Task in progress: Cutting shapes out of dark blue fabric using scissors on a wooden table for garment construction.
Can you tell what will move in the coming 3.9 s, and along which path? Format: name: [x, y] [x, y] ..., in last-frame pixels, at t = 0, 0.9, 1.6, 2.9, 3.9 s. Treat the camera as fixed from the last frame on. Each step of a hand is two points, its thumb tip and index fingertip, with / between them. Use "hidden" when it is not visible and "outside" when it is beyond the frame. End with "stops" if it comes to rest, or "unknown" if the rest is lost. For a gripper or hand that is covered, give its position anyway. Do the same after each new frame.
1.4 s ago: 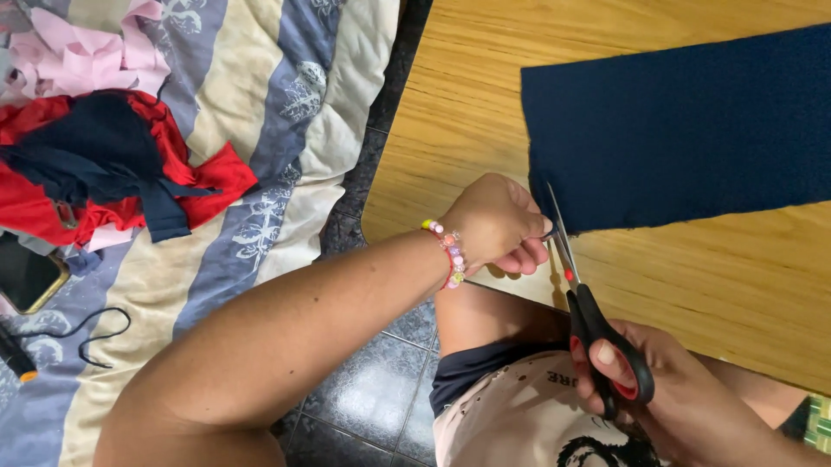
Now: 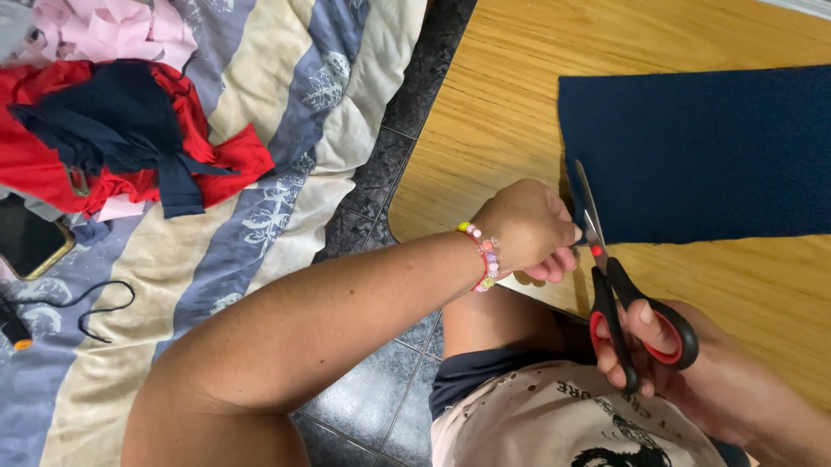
black and red scissors: [606, 272] [602, 256] [605, 242] [603, 219] [771, 263]
small dark blue fabric strip: hidden hidden hidden [575, 208] [517, 228]
left hand: [574, 231]/[574, 239] [570, 239]/[573, 249] [573, 240]/[574, 247] [571, 241]/[568, 249] [530, 169]/[491, 167]
right hand: [637, 303]/[597, 343] [630, 283]/[604, 334] [631, 263]/[606, 309] [640, 242]/[610, 287] [784, 323]/[741, 341]

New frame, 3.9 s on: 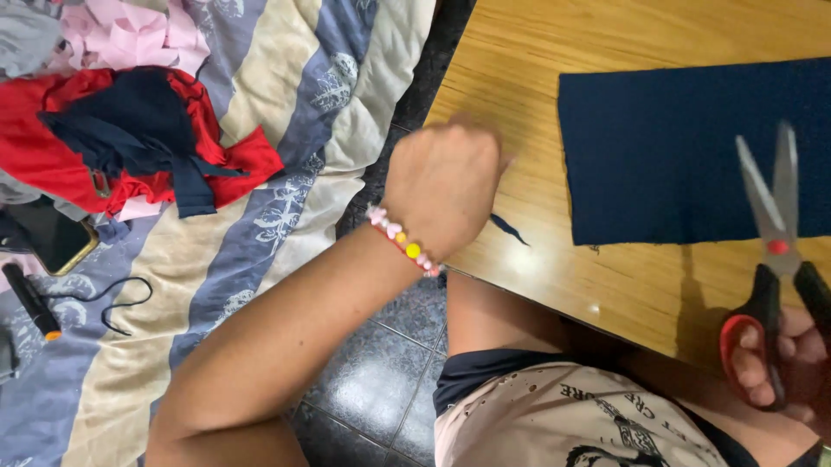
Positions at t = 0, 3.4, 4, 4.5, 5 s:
black and red scissors: [780, 266] outside stops
long dark blue fabric piece: [695, 153] outside outside outside outside
left hand: [523, 170]/[484, 169] [580, 321]/[631, 321] [659, 301]/[656, 299] [700, 279]/[697, 264] [767, 250]/[765, 245]
right hand: [792, 328]/[747, 346] [770, 464]/[810, 383] [787, 397]/[796, 394] [800, 344]/[809, 332] outside

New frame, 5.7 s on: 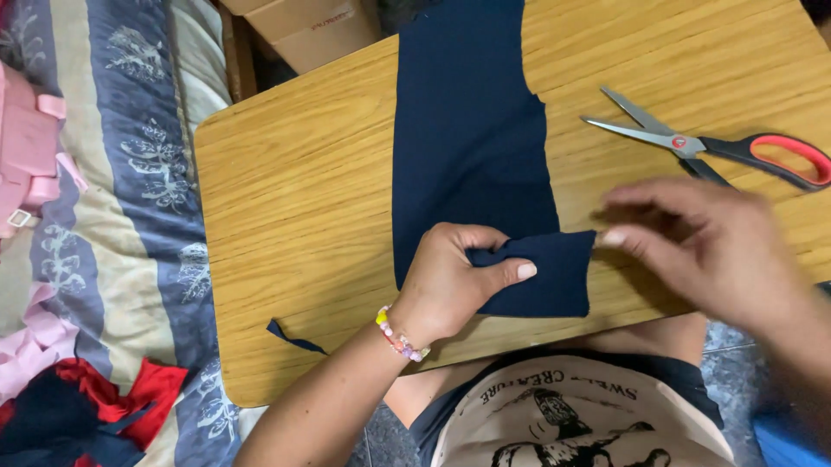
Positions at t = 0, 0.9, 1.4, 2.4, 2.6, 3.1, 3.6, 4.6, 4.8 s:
black and red scissors: [695, 147] [745, 202] [685, 248] [665, 253] [665, 254] [651, 255] [667, 254] [651, 251] [652, 251]
long dark blue fabric piece: [474, 156] [480, 161] [475, 165] [477, 170] stops
left hand: [533, 270]/[519, 268] [538, 286]/[547, 266] [533, 291]/[547, 267] [535, 289]/[545, 267] [538, 289]/[551, 263] [541, 289]/[552, 261] [533, 281]/[530, 266] stops
right hand: [612, 232]/[620, 196] [808, 237]/[785, 201] [775, 317]/[727, 224] [719, 310]/[743, 252] [713, 307]/[744, 254] [709, 314]/[727, 249] [712, 311]/[749, 262] [692, 311]/[727, 246] [684, 307]/[729, 258]

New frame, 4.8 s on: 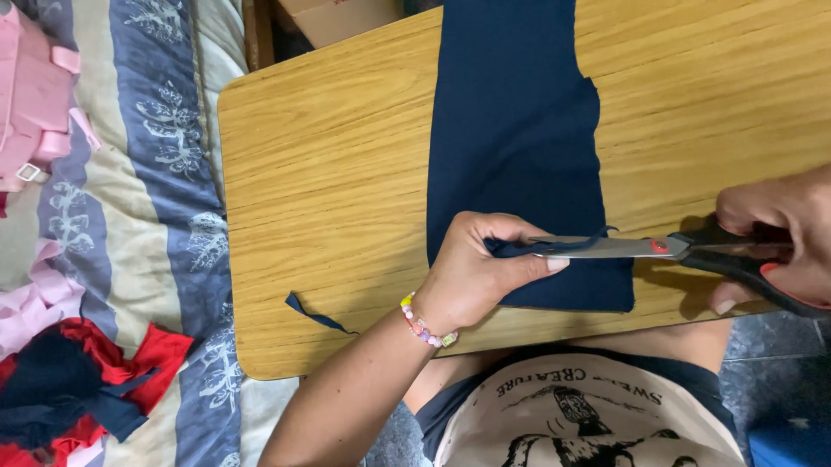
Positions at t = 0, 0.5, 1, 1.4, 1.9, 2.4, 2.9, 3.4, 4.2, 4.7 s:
black and red scissors: [680, 246] [660, 246] [679, 245] [680, 243] [675, 250] [659, 249] [663, 248] [671, 251] [657, 246] [658, 244]
left hand: [563, 263]/[560, 248] [569, 268]/[566, 248] [516, 264]/[509, 234] [517, 288]/[532, 234] [556, 268]/[548, 245] [561, 259]/[555, 245] [555, 269]/[550, 246] [547, 266]/[538, 252] [539, 268]/[529, 249] [540, 266]/[523, 258]
right hand: [705, 306]/[756, 259] [691, 308]/[736, 244] [702, 303]/[757, 254] [700, 304]/[756, 256] [695, 308]/[752, 268] [683, 312]/[714, 242] [691, 309]/[728, 248] [691, 306]/[745, 260] [676, 304]/[727, 250] [677, 301]/[726, 250]

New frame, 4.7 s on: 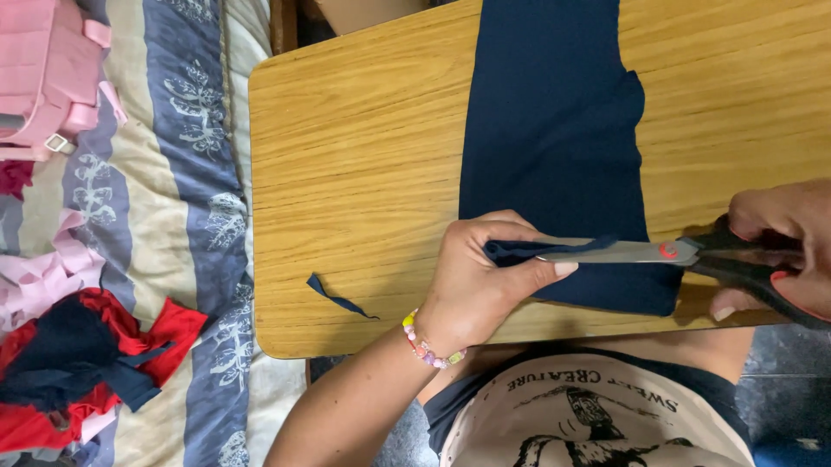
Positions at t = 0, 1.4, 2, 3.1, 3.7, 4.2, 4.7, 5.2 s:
black and red scissors: [688, 252] [655, 256] [659, 258] [642, 256] [634, 258] [632, 258] [616, 261] [617, 260]
left hand: [573, 266]/[555, 256] [552, 265]/[544, 259] [534, 267]/[531, 247] [542, 274]/[533, 266] [526, 270]/[514, 263] [530, 276]/[518, 271] [533, 280]/[522, 269] [534, 281]/[521, 278]
right hand: [704, 311]/[761, 263] [676, 322]/[711, 255] [674, 311]/[745, 260] [661, 317]/[712, 264] [658, 324]/[703, 260] [652, 317]/[697, 264] [636, 327]/[683, 258] [635, 317]/[693, 263]

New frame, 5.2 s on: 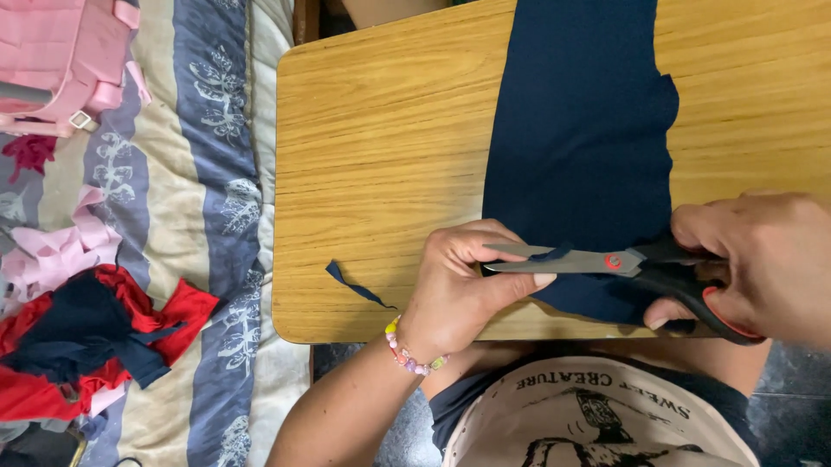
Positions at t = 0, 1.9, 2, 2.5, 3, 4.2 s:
black and red scissors: [634, 263] outside [824, 147] outside stops
long dark blue fabric piece: [580, 156] [591, 159] [594, 157] [530, 189] [470, 189] [485, 179]
left hand: [554, 277]/[540, 273] [511, 258]/[513, 251] [506, 253]/[506, 247] [407, 300]/[426, 307] [338, 304]/[360, 311] [317, 264]/[306, 257]
right hand: [648, 322]/[711, 271] outside outside [670, 206]/[636, 172] [507, 221]/[474, 207] [658, 4]/outside

